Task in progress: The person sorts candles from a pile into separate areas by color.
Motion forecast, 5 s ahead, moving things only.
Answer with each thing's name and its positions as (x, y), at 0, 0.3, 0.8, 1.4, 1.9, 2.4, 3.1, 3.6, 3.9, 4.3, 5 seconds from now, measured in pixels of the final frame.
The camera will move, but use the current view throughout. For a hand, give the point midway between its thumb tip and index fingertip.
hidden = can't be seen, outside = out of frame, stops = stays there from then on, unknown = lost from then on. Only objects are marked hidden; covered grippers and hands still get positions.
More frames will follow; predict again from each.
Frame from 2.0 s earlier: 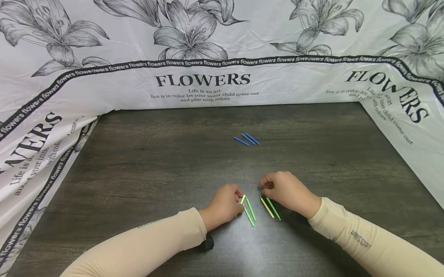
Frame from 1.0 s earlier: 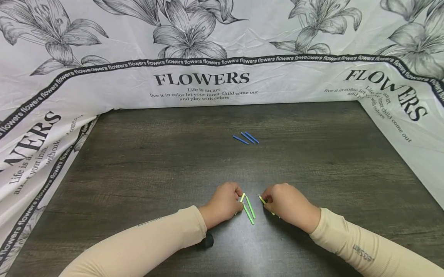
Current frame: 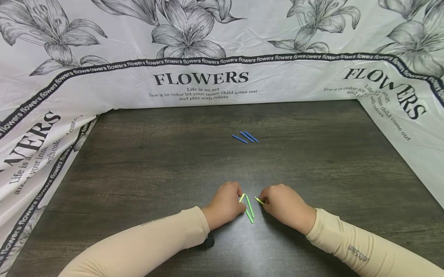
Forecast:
yellow candle: (240, 202) (240, 201) (240, 198) (237, 194) (228, 183) (216, 173) (208, 162) (206, 154) stops
left hand: (239, 204) (239, 204) (239, 203) (236, 195) (226, 184) (214, 172) (205, 160) (203, 155) stops

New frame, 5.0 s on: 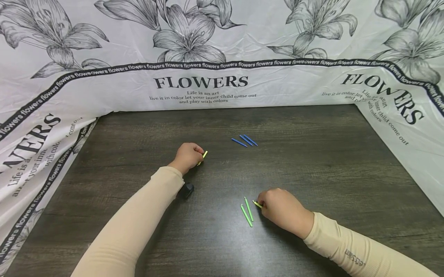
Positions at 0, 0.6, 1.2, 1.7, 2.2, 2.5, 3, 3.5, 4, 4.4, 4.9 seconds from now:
yellow candle: (262, 207) (258, 196) (248, 178) (233, 168) (220, 159) (214, 158) (208, 155) (206, 155) (205, 156) stops
right hand: (266, 209) (256, 198) (247, 178) (230, 165) (217, 157) (211, 155) (206, 151) (204, 152) stops

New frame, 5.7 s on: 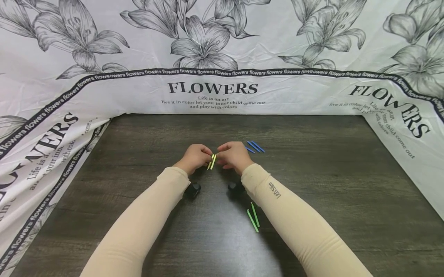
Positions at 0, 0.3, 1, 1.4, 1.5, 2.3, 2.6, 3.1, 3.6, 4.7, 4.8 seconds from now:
left hand: (211, 158) (216, 158) (229, 171) (236, 182) (238, 186) (246, 205) (248, 210) (248, 212) (252, 215) stops
right hand: (215, 153) (222, 154) (239, 162) (247, 168) (250, 170) (264, 186) (268, 192) (274, 199) (277, 205) (279, 212) (279, 212)

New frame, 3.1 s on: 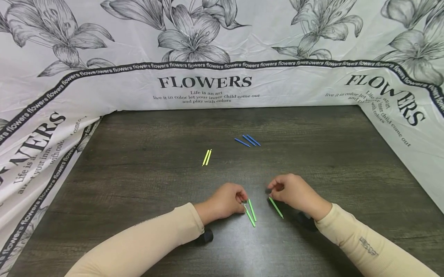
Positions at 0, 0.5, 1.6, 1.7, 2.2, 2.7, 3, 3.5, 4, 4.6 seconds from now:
green candle: (276, 208) (276, 207) (277, 208) (276, 208) (276, 205) (284, 187) (292, 173) (298, 159) stops
right hand: (268, 195) (271, 201) (273, 208) (273, 208) (273, 205) (281, 185) (289, 172) (295, 157) stops

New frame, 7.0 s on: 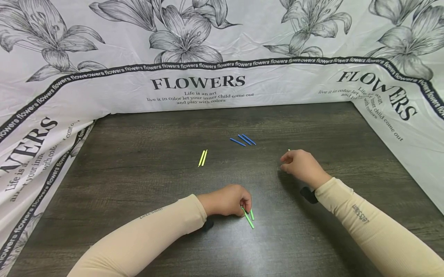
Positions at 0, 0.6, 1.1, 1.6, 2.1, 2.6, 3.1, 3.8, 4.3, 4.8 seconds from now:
green candle: (251, 212) (251, 212) (251, 212) (251, 212) (252, 211) (254, 207) (254, 207) (255, 207) (255, 206) (257, 196)
right hand: (280, 166) (268, 186) (259, 204) (252, 212) (249, 211) (253, 209) (255, 210) (256, 211) (257, 209) (258, 200)

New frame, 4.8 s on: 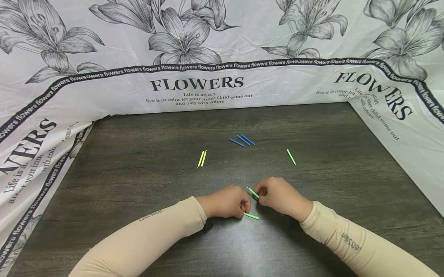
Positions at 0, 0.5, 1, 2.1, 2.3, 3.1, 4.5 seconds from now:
green candle: (256, 195) (263, 185) (272, 175) (294, 156) stops
green candle: (248, 215) (249, 215) (249, 215) (249, 214) (249, 214) (249, 213) (251, 198)
left hand: (241, 216) (241, 216) (242, 216) (242, 216) (242, 216) (241, 215) (245, 202)
right hand: (257, 200) (265, 189) (273, 178) (294, 158) stops

